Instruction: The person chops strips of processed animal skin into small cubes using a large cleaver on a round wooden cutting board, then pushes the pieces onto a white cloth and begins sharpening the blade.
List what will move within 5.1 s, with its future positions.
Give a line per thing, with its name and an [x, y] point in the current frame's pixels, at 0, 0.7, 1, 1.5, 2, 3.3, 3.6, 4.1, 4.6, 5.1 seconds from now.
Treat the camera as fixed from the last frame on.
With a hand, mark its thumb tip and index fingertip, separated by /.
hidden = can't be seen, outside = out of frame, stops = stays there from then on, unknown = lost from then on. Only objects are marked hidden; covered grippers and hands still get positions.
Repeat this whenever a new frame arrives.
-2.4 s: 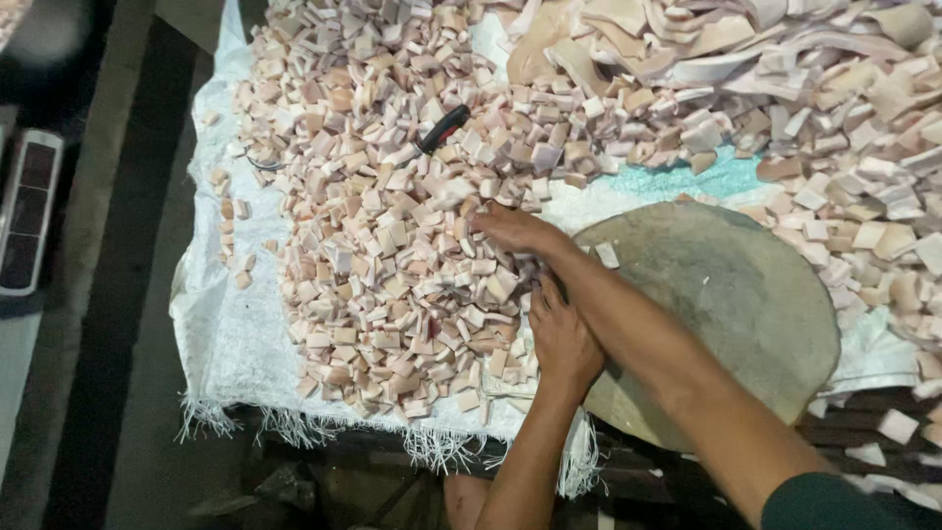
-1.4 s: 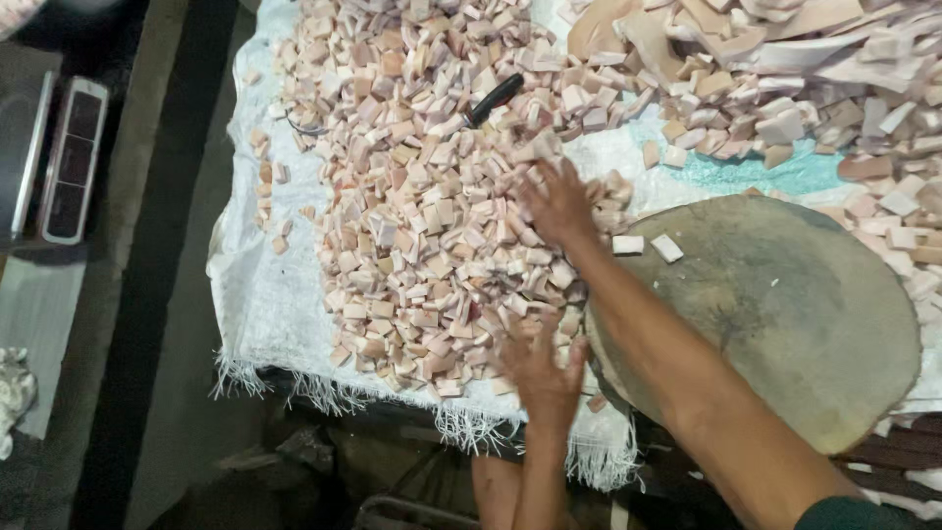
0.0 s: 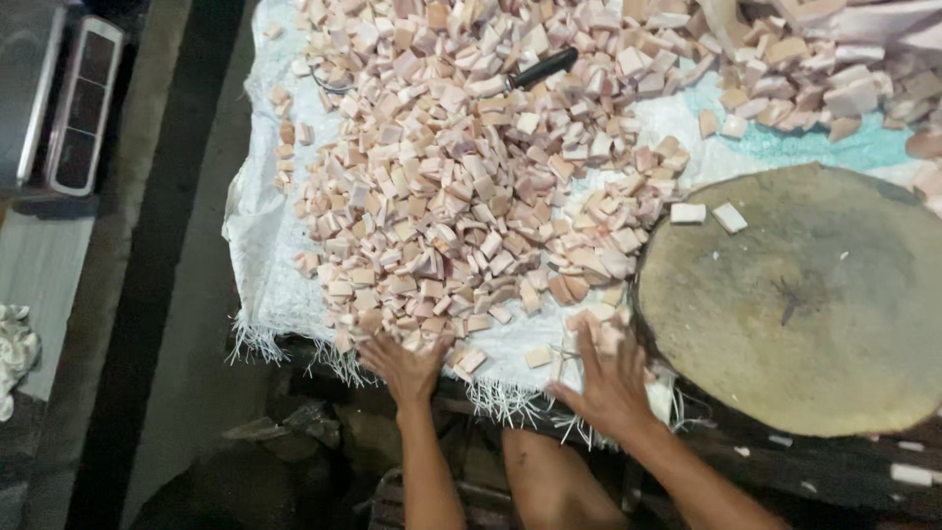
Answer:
heap of small skin cubes: [442, 191] [445, 170] [445, 175] [461, 168] stops
left hand: [446, 338]/[372, 330] [493, 312]/[398, 281] [563, 312]/[491, 267] [634, 298]/[605, 266] [836, 265]/[788, 199] [874, 233]/[852, 169] [863, 227]/[830, 156] [860, 223]/[832, 153] [864, 29]/outside outside
right hand: [551, 394]/[582, 323] [583, 219]/[594, 184] [576, 160]/[626, 136] [658, 228]/[651, 194] outside outside outside outside outside outside

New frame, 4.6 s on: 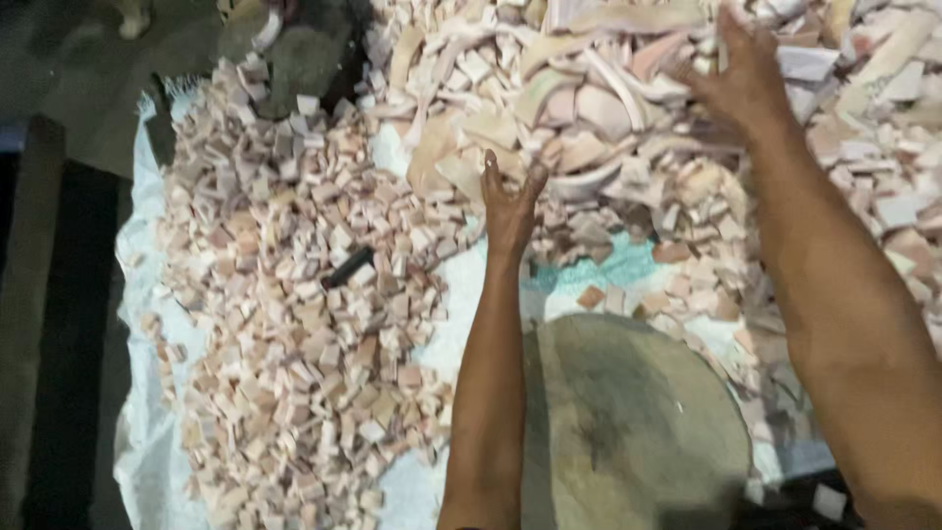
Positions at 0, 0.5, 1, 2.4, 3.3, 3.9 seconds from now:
bunch of long pale skin strips: [586, 125] [574, 108] [590, 137] [433, 443] stops
small bunch of pink skin strips: hidden hidden hidden [611, 204] [579, 242] [446, 383]
left hand: [546, 179]/[491, 154] [565, 116]/[555, 121] [582, 123]/[559, 106] [601, 238]/[545, 200] [544, 242]/[553, 218] [381, 425]/[379, 402]
right hand: [654, 80]/[699, 10] [571, 114]/[594, 59] [601, 116]/[591, 89] [629, 209]/[646, 122] [574, 267]/[584, 192] [413, 465]/[405, 403]

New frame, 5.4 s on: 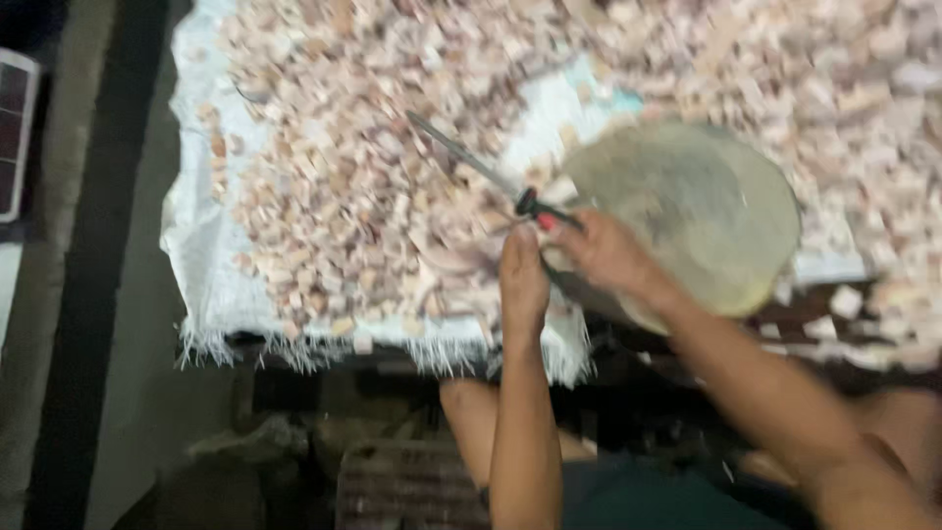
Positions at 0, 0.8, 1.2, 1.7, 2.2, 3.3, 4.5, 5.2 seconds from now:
honing steel with black and red handle: [493, 180] [575, 326] [607, 299] [849, 342] [767, 296] [731, 323] [765, 353] [659, 332]
large cleaver with wooden handle: hidden outside outside outside [928, 202] [654, 350] outside outside
left hand: [528, 236]/[532, 234] [586, 384]/[596, 395] [595, 431]/[605, 421] [717, 458]/[704, 441] [689, 416]/[666, 411] [681, 453]/[681, 447] [708, 447]/[693, 432] [631, 451]/[626, 428]
right hand: [562, 236]/[566, 236] outside outside outside [876, 361]/[870, 350] [796, 376]/[804, 353] outside [870, 331]/[882, 307]

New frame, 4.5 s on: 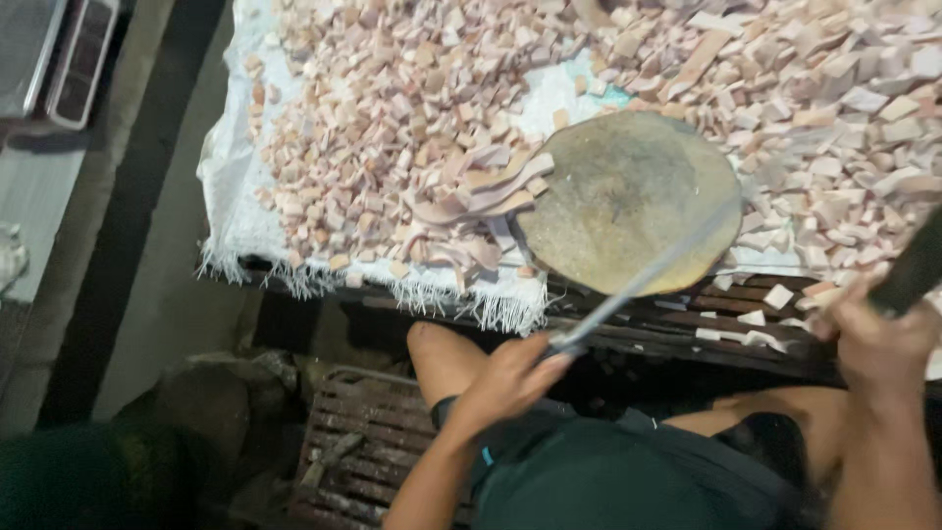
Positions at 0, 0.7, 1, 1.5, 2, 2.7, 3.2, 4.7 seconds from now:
honing steel with black and red handle: [626, 294] [552, 273] [714, 283] [624, 275] [597, 257] [623, 292] [613, 296] [418, 120]
large cleaver with wooden handle: [913, 272] [891, 246] [881, 234] [762, 112] [647, 237] [647, 282] [646, 318] [634, 275]
left hand: [563, 363]/[560, 355] [506, 364]/[511, 351] [597, 362]/[594, 344] [572, 336]/[557, 331] [554, 324]/[551, 313] [563, 367]/[561, 367] [560, 379]/[566, 383] [453, 167]/[444, 172]
right hand: [832, 306]/[838, 308] [748, 316]/[764, 298] [771, 295]/[778, 296] [659, 287]/[666, 285] [651, 341]/[650, 318] [726, 339]/[742, 327] [677, 349]/[682, 334] [646, 328]/[638, 316]

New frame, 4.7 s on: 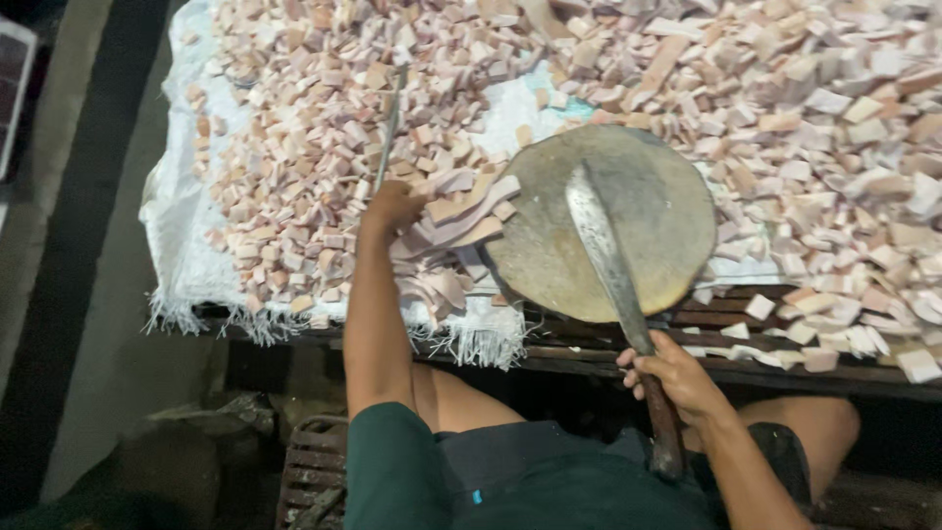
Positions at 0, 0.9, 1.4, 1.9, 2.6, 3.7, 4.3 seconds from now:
honing steel with black and red handle: [387, 155] [404, 173] stops
large cleaver with wooden handle: [621, 302] [729, 296] [672, 275] [675, 250] [625, 312] [611, 332] [656, 272]
wide pink skin strip: hidden [630, 209] [608, 264] [604, 247] [606, 268] [572, 287] [569, 250]
left hand: [427, 200]/[418, 205] [569, 230]/[576, 211] [579, 235]/[579, 229] [588, 248]/[581, 236] [583, 279]/[569, 281] [574, 303]/[564, 306] [587, 279]/[574, 263]
right hand: [638, 357]/[629, 343] [723, 371]/[720, 366] [699, 367]/[711, 328] [705, 335]/[713, 295] [673, 429]/[678, 377] [670, 460]/[671, 403] [694, 367]/[695, 324]

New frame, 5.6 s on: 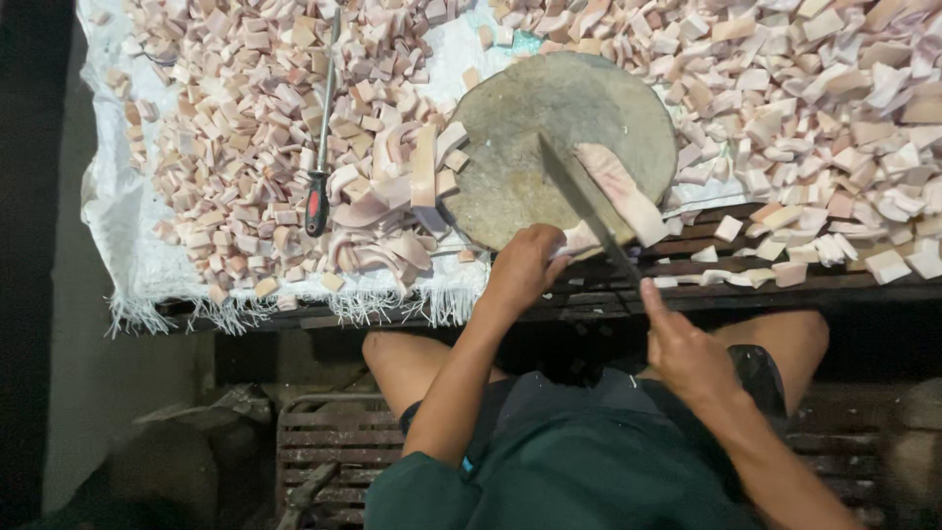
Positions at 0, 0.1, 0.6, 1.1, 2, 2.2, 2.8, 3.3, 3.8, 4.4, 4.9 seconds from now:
large cleaver with wooden handle: [596, 224] [607, 213] [610, 206] [607, 205] [578, 212] [625, 165] [718, 190] [660, 223] [656, 207] [620, 211] [624, 208]
wide pink skin strip: [578, 238] [580, 233] [568, 235] [565, 238] [557, 239] [555, 239] hidden hidden hidden hidden hidden
narrow pale skin strip: [621, 193] [621, 193] [621, 193] [621, 193] [621, 193] [625, 194] [637, 199] [579, 110] [591, 225] [587, 235] [573, 238]
left hand: [565, 260]/[560, 241] [565, 259]/[560, 238] [566, 251]/[556, 232] [551, 261]/[543, 235] [562, 254]/[547, 238] [565, 262]/[538, 236] [614, 161]/[629, 132] [563, 123]/[561, 113] [545, 242]/[562, 218] [559, 272]/[566, 244] [558, 266]/[556, 249]
right hand: [656, 330]/[648, 280] [669, 319]/[665, 269] [665, 320]/[663, 266] [665, 322]/[663, 274] [652, 321]/[638, 270] [667, 318]/[686, 283] [725, 280]/[746, 234] [701, 338]/[714, 291] [693, 309]/[699, 261] [683, 327]/[678, 283] [683, 319]/[680, 270]

